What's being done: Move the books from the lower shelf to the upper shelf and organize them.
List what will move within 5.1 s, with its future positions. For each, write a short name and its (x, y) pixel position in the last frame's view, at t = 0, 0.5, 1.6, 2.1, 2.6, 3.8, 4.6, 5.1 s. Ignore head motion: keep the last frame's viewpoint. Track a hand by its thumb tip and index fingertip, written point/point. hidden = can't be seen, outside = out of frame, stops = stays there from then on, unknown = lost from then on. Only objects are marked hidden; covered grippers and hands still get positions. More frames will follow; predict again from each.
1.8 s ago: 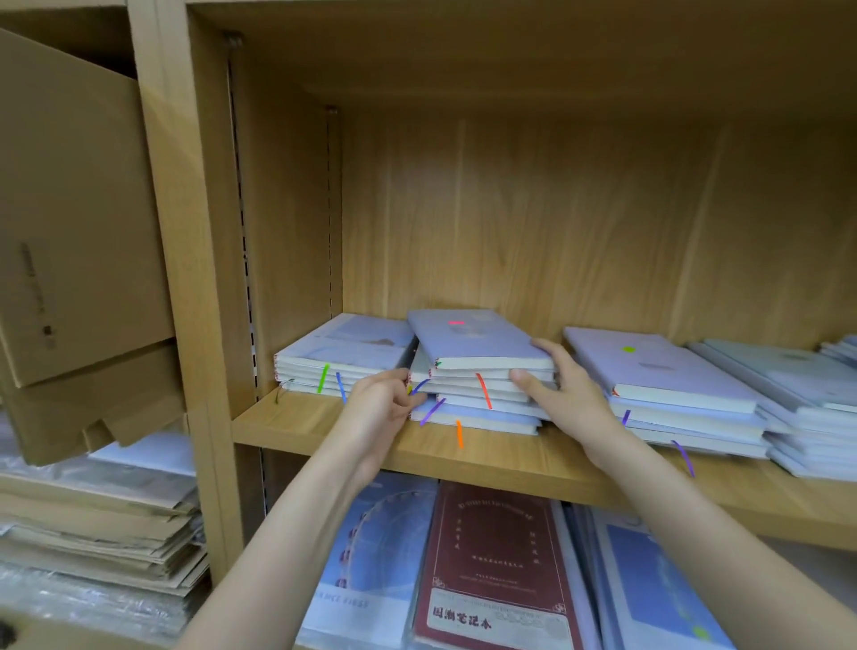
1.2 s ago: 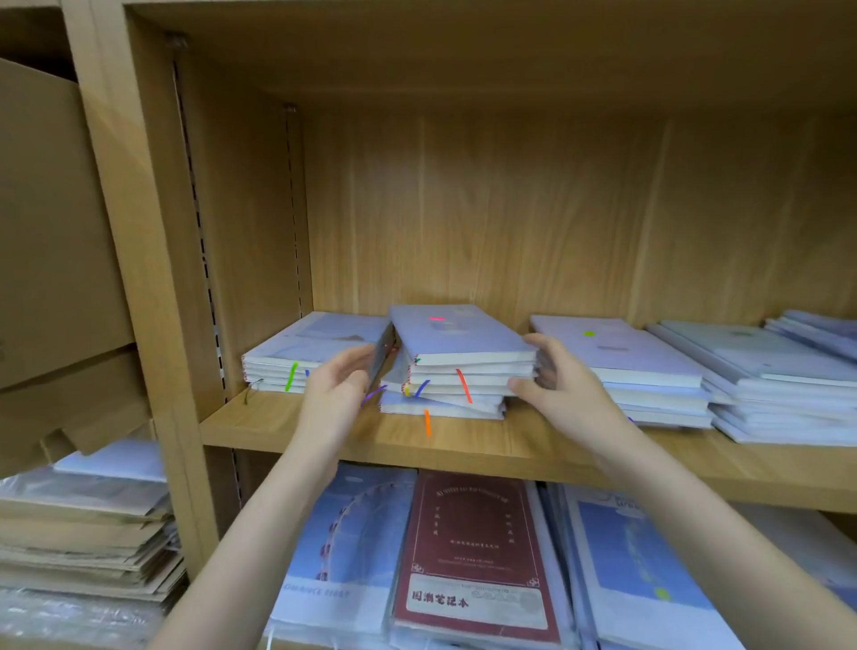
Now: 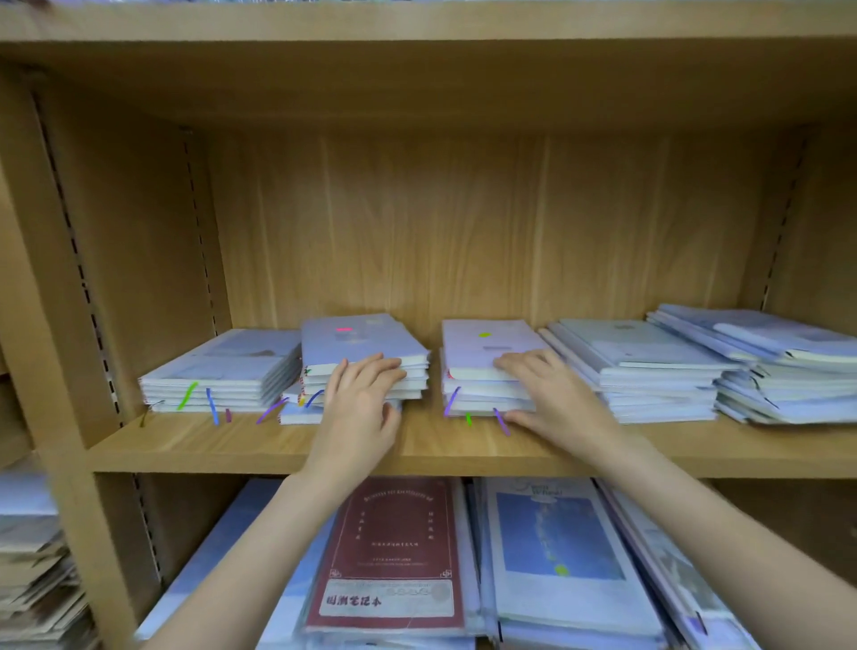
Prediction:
tall stack of thin plastic-covered notebooks: (774, 359) (774, 359) (769, 365) (759, 350) (755, 363) (773, 314) (774, 314) (787, 350)
bunch of lavender picture-cover notebooks: hidden hidden hidden hidden hidden (765, 345) (769, 339) (824, 375)
left hand: (383, 404)/(400, 377) (495, 412)/(505, 386) (725, 410)/(718, 340) (690, 424)/(694, 362) (689, 421)/(695, 362) (752, 371)/(757, 330) (726, 358)/(749, 296) (743, 395)/(748, 320)
right hand: (506, 411)/(500, 361) (632, 404)/(652, 343) (807, 412)/(825, 334) (800, 366)/(818, 310) (796, 416)/(813, 336) (809, 342)/(824, 331) (835, 347)/(854, 332) outside

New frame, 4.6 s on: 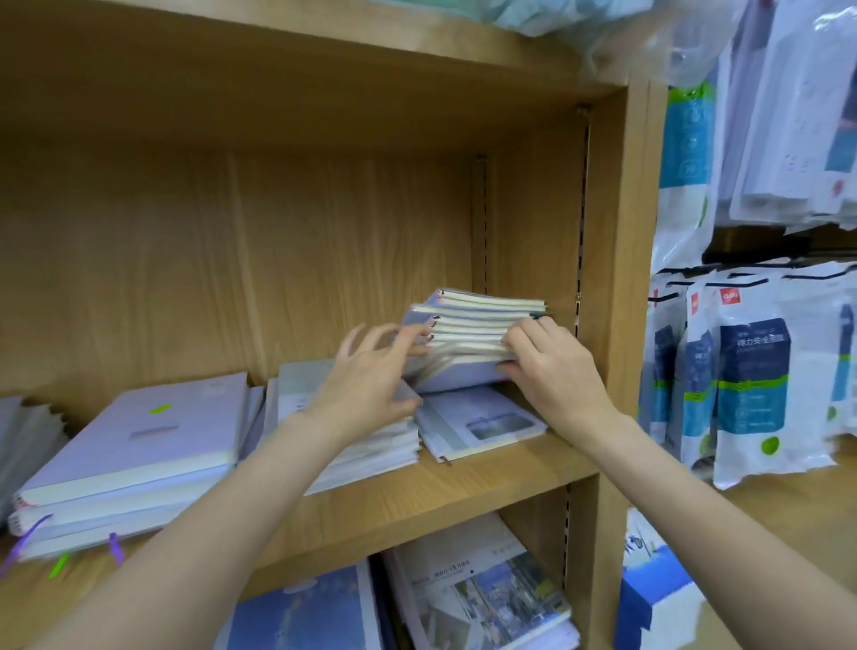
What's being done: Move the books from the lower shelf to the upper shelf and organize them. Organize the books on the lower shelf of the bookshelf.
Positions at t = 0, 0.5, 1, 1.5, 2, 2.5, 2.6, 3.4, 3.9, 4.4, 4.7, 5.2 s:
tall stack of thin plastic-covered notebooks: (471, 335) (465, 375) (470, 385) (475, 396) (480, 407) stops
bunch of lavender picture-cover notebooks: (466, 362) (490, 399) (542, 395) (463, 405) (471, 288) (465, 358) (461, 349) (474, 350) stops
stack of white photo-cover notebooks: (482, 592) (482, 592) (482, 592) (482, 592) (482, 592) (482, 592) (482, 592) (482, 592) (482, 592) (482, 592) (482, 592) (445, 574)
left hand: (422, 391)/(431, 323) (412, 442)/(407, 356) (641, 596)/(582, 413) (425, 384)/(372, 316) (413, 259)/(422, 256) (444, 404)/(451, 371) (438, 370)/(440, 348) (430, 456)/(427, 402) (411, 460)/(415, 417) outside/(415, 623) outside/(387, 647) outside/(387, 640)
right hand: (510, 364)/(515, 349) (541, 390)/(550, 380) (631, 356)/(670, 379) (505, 494)/(586, 316) (541, 294)/(551, 278) (511, 390)/(506, 356) (515, 354)/(513, 344) (518, 446)/(518, 415) (455, 459)/(483, 385) outside/(492, 583) outside (457, 620)/(446, 543)

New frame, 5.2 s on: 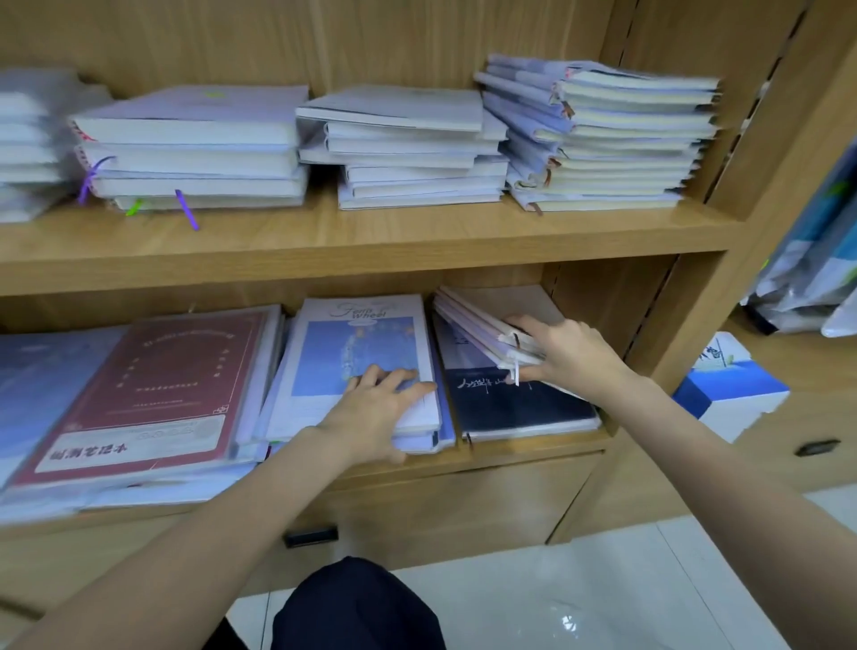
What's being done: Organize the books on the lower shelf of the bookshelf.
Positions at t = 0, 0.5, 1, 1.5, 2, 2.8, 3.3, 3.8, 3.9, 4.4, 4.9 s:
stack of white photo-cover notebooks: (498, 338) (503, 324) (495, 384) (495, 384) (495, 384) hidden hidden hidden hidden hidden hidden
left hand: (410, 445)/(436, 372) (402, 438)/(432, 370) (364, 398)/(381, 355) outside outside outside outside outside outside outside outside
right hand: (505, 370)/(506, 310) (509, 355)/(508, 308) (469, 376)/(484, 301) outside/(7, 162) outside outside outside outside outside outside outside

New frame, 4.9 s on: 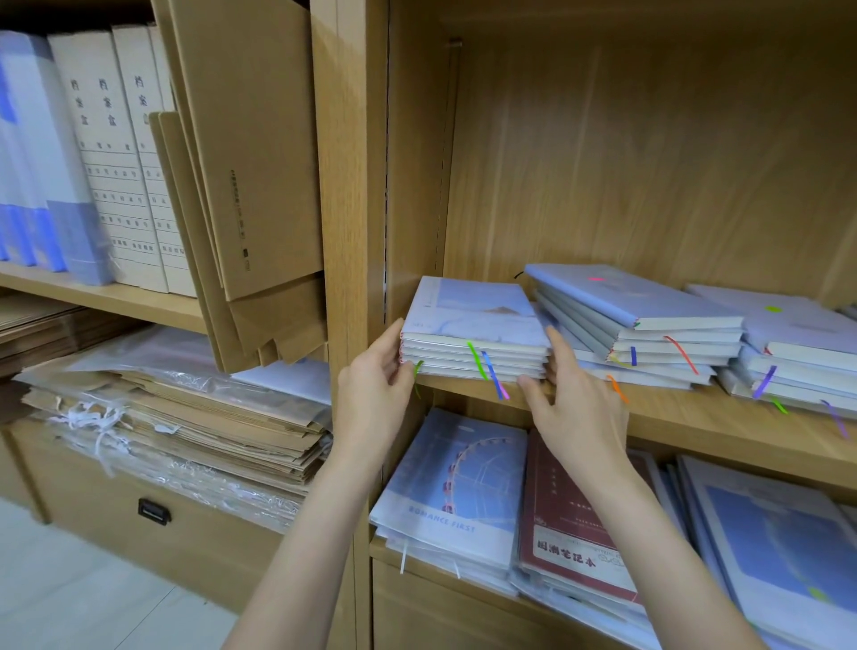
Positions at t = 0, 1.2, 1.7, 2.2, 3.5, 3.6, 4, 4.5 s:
stack of lavender notebooks with pink sticker: (637, 319) (637, 319) (637, 319) (637, 319) (637, 319) (637, 319) (637, 319) (619, 316)
stack of light blue notebooks with green and blue ribbons: (474, 327) (474, 327) (472, 327) (471, 321) (461, 301) stops
left hand: (410, 360)/(401, 313) (399, 333)/(402, 309) (398, 374)/(409, 315) (400, 343)/(408, 314) (457, 339)/(434, 330) (450, 340)/(433, 329) (511, 345)/(507, 308) (596, 343)/(563, 310)
right hand: (523, 363)/(550, 309) (545, 345)/(541, 321) (513, 383)/(510, 323) (515, 359)/(510, 313) (497, 331)/(495, 296) (498, 337)/(500, 296) (663, 333)/(659, 288) (672, 363)/(679, 294)

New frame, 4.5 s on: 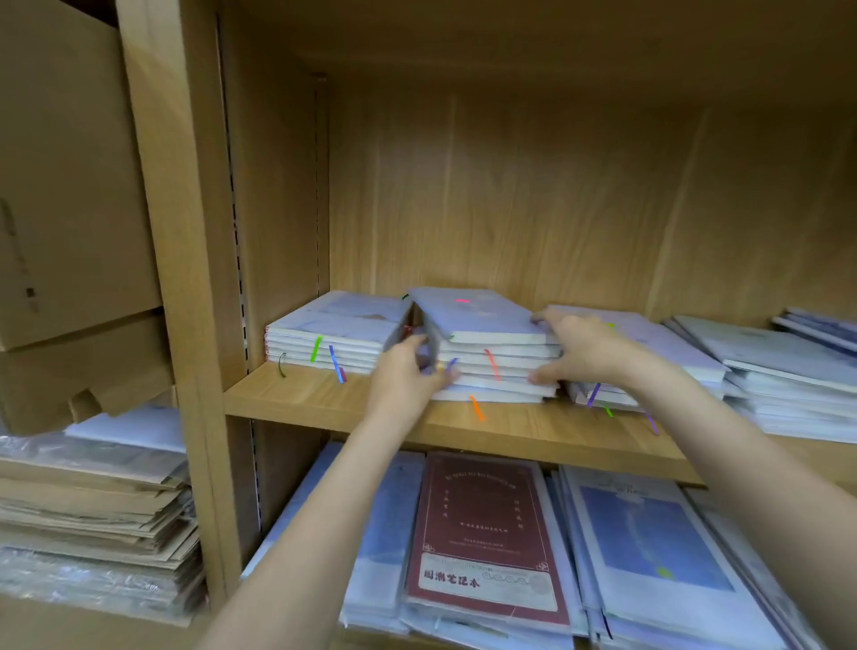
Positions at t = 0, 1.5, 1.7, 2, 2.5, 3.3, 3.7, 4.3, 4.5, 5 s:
stack of lavender notebooks with pink sticker: (482, 338) (481, 353) stops
left hand: (460, 366)/(433, 335) (420, 412)/(418, 367) (413, 410)/(428, 380) (404, 400)/(420, 367) (402, 399)/(407, 356) (439, 376)/(415, 319) (454, 379)/(421, 310) (426, 363)/(422, 321) (423, 359)/(425, 322) (426, 380)/(407, 323)
right hand: (525, 380)/(532, 315) (527, 420)/(531, 342) (530, 432)/(532, 350) (539, 426)/(547, 347) (531, 423)/(528, 354) (509, 371)/(526, 320) (515, 384)/(527, 334) (537, 370)/(537, 338) (538, 372)/(536, 341) (535, 365)/(541, 335)

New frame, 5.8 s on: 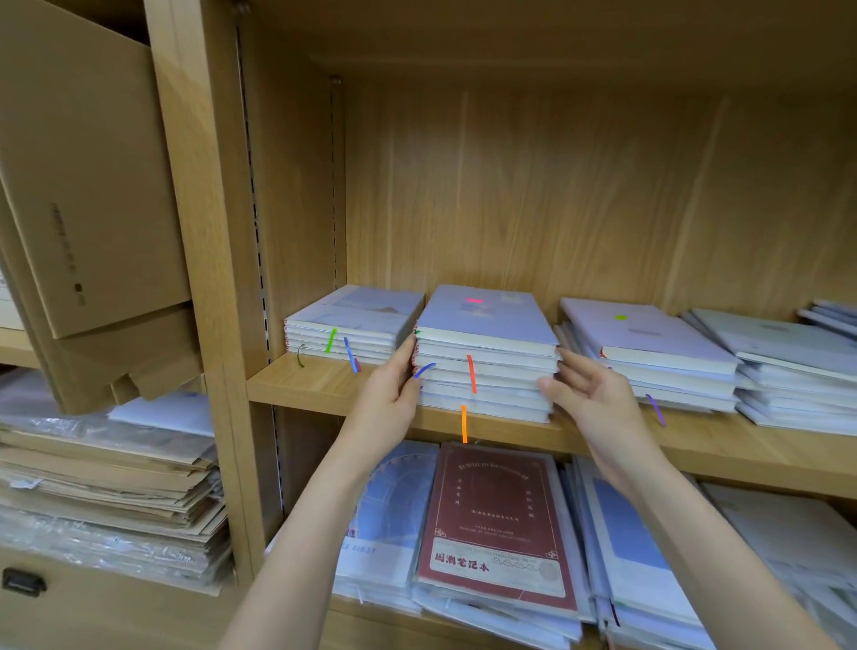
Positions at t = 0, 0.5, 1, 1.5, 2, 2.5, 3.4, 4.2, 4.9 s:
stack of lavender notebooks with pink sticker: (486, 343) (485, 344) (485, 346) (487, 347) (487, 347) (487, 345) (489, 348) (487, 341) (487, 324)
left hand: (414, 378)/(433, 330) (422, 387)/(441, 335) (421, 389)/(432, 336) (413, 394)/(423, 344) (415, 394)/(417, 342) (442, 363)/(417, 308) (443, 361)/(432, 319) (422, 385)/(425, 308) (425, 363)/(417, 298)
right hand: (541, 384)/(546, 346) (527, 384)/(544, 347) (524, 398)/(546, 361) (530, 406)/(541, 360) (533, 412)/(548, 368) (541, 347)/(538, 322) (539, 351)/(548, 320) (530, 407)/(519, 327) (518, 344)/(542, 301)

